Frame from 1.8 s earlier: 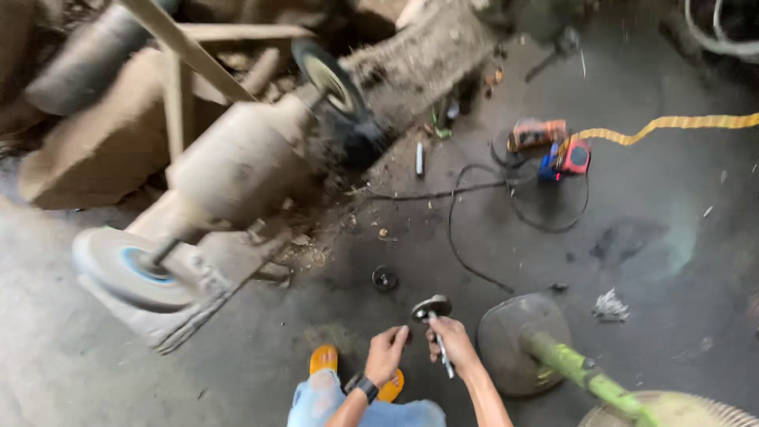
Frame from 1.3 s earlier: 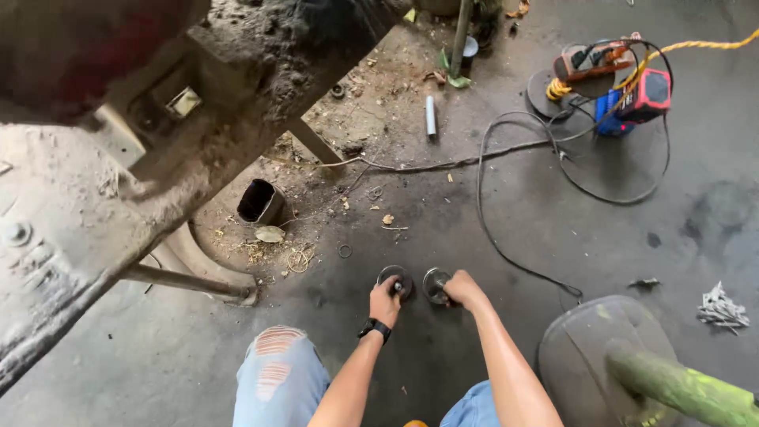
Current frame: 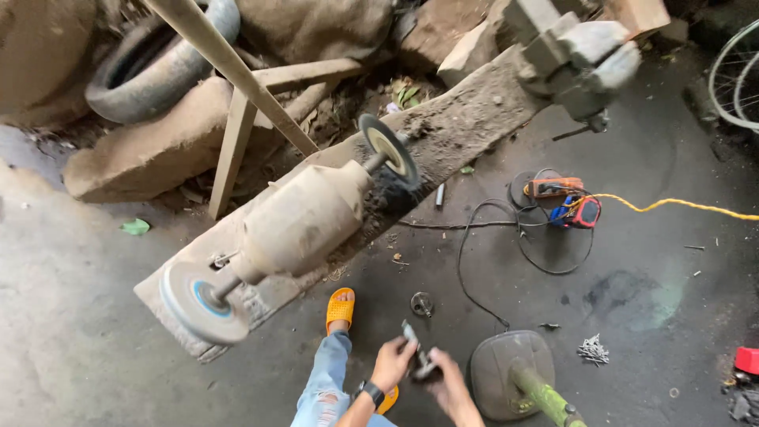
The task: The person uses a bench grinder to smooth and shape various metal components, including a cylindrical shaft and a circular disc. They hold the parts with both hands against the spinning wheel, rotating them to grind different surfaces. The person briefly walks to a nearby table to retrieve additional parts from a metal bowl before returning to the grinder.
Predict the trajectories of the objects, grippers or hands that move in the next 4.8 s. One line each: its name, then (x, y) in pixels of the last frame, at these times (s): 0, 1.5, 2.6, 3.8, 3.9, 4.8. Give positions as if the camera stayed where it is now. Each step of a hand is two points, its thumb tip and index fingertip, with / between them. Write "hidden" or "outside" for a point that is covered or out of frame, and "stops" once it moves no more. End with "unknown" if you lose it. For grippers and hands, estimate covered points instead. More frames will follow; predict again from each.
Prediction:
metal crankshaft half (disc with shaft): (420, 359) (425, 196) (430, 228) (436, 231) (431, 203) (426, 198)
left hand: (415, 348)/(412, 358) (413, 206)/(411, 201) (409, 242)/(417, 223) (413, 244)/(413, 220) (411, 213)/(409, 205) (408, 208)/(409, 206)
right hand: (437, 354)/(428, 356) (447, 183)/(432, 188) (454, 225)/(435, 227) (461, 226)/(441, 231) (452, 192)/(439, 205) (444, 186)/(434, 193)

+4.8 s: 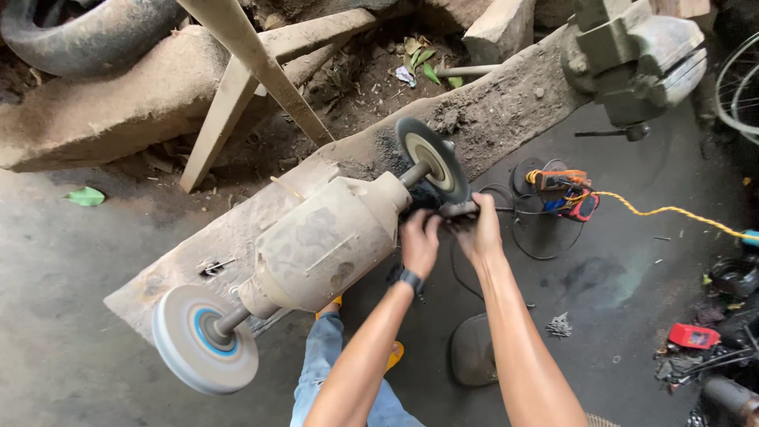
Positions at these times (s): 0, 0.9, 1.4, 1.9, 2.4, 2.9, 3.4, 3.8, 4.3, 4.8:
metal crankshaft half (disc with shaft): (459, 210) (463, 205) (478, 269) (471, 240) (495, 319) (494, 232) (476, 187) stops
left hand: (436, 217)/(436, 213) (442, 214)/(440, 207) (457, 291)/(472, 269) (445, 249)/(444, 239) (473, 327)/(480, 311) (476, 253)/(462, 245) (454, 205)/(445, 206) (453, 206)/(442, 211) (445, 210)/(443, 208) (457, 206)/(446, 207)
right hand: (478, 194)/(466, 201) (484, 190)/(463, 193) (502, 264)/(477, 260) (491, 226)/(472, 230) (525, 315)/(498, 311) (493, 246)/(502, 234) (476, 209)/(481, 187) (478, 209)/(482, 192) (481, 203)/(488, 196) (476, 211)/(478, 197)

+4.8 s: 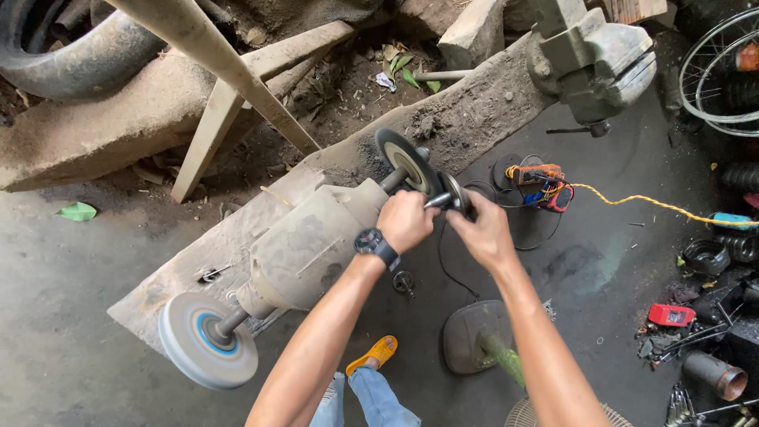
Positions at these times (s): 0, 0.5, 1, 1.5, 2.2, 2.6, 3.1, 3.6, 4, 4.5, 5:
metal crankshaft half (disc with shaft): (452, 196) (451, 192) (447, 199) (438, 281) (426, 214) (441, 226) (425, 229) (410, 221) (433, 219) (441, 228) (425, 223)
left hand: (434, 211)/(424, 212) (431, 204)/(418, 209) (427, 212)/(418, 217) (417, 281)/(415, 276) (412, 217)/(410, 212) (427, 233)/(425, 227) (414, 243)/(408, 226) (403, 232)/(400, 226) (422, 221)/(420, 220) (430, 235)/(424, 222) (419, 236)/(412, 223)
right hand: (451, 215)/(453, 202) (449, 217)/(455, 200) (444, 216)/(448, 194) (446, 292)/(440, 284) (424, 216)/(428, 222) (444, 236)/(441, 246) (421, 242)/(419, 254) (407, 233)/(408, 242) (436, 222)/(441, 227) (441, 241)/(445, 253) (424, 245)/(427, 244)

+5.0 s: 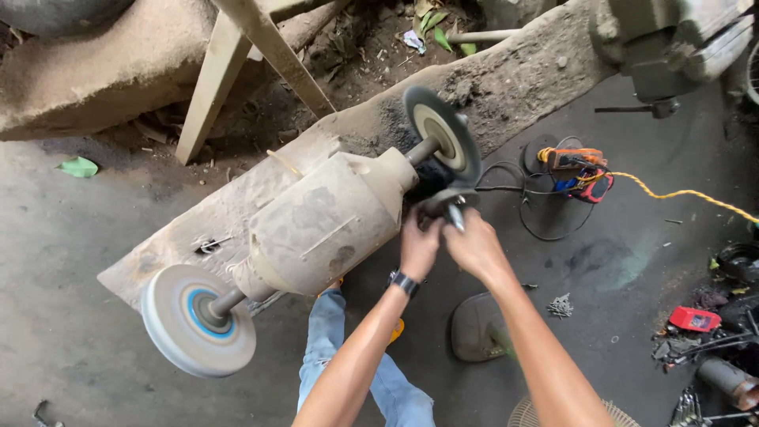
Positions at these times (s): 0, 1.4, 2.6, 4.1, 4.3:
metal crankshaft half (disc with shaft): (449, 204) (485, 195) (491, 196) (472, 237) (484, 233)
left hand: (440, 218)/(433, 203) (448, 200)/(464, 200) (462, 214)/(472, 215) (433, 257)/(435, 231) (459, 245)/(462, 232)
right hand: (446, 229)/(450, 228) (464, 208)/(470, 198) (475, 218)/(479, 206) (486, 255)/(459, 235) (486, 247)/(475, 252)

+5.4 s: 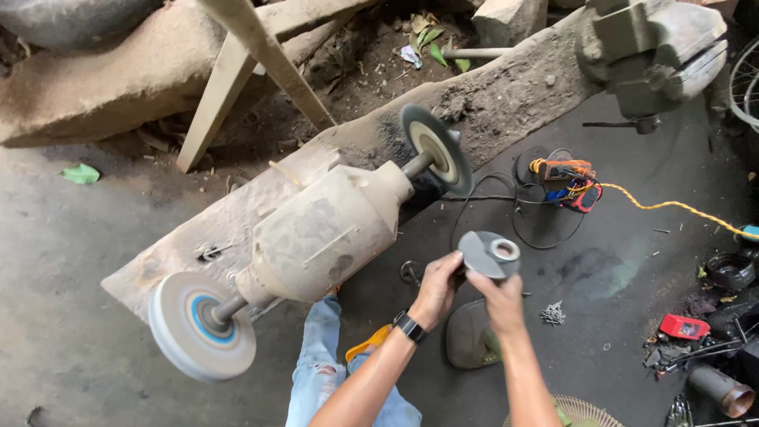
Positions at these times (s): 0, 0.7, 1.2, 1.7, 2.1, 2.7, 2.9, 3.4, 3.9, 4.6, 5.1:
metal crankshaft half (disc with shaft): (489, 255) (472, 213) (466, 222) (470, 217) (445, 205) (475, 197) (477, 209) (458, 191) (478, 247) (459, 202) (459, 235)
left hand: (452, 254)/(469, 254) (445, 224)/(454, 223) (450, 233)/(454, 222) (464, 227)/(458, 209) (458, 231)/(447, 210) (479, 214)/(471, 195) (479, 235)/(471, 215) (433, 192)/(443, 185) (445, 230)/(462, 250) (437, 195)/(449, 195) (438, 235)/(452, 230)
right hand: (474, 275)/(479, 251) (466, 233)/(468, 220) (495, 218)/(474, 206) (503, 210)/(473, 200) (457, 213)/(453, 198) (486, 197)/(477, 189) (497, 212)/(481, 201) (481, 178)/(449, 178) (506, 256)/(486, 240) (445, 202)/(455, 189) (470, 253)/(462, 233)

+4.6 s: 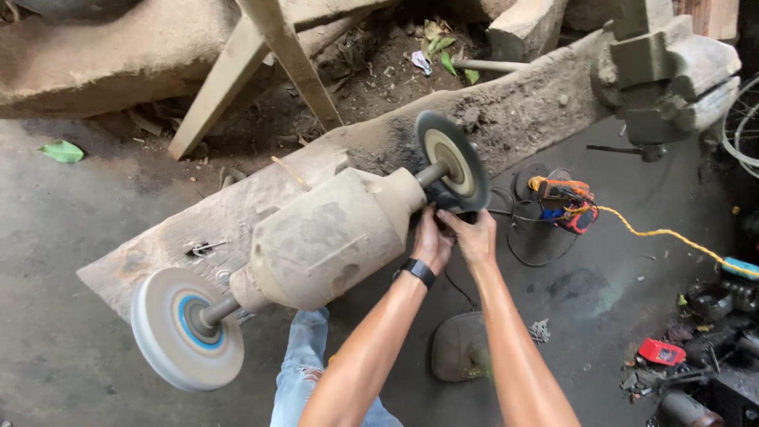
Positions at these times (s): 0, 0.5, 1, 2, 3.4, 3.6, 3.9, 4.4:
metal crankshaft half (disc with shaft): (397, 284) (397, 284) hidden hidden (383, 348) (378, 411) outside outside
metal crankshaft half (disc with shaft): (455, 213) (455, 247) (446, 217) (463, 248) (354, 339) (370, 375) outside outside
left hand: (433, 205)/(445, 205) (434, 247)/(447, 242) (427, 227)/(431, 223) (440, 257)/(450, 244) (349, 335)/(354, 336) unknown
right hand: (442, 213)/(454, 200) (466, 267)/(458, 245) (453, 225)/(450, 215) (463, 267)/(462, 242) (395, 352)/(385, 349) (396, 420)/(385, 414) outside outside

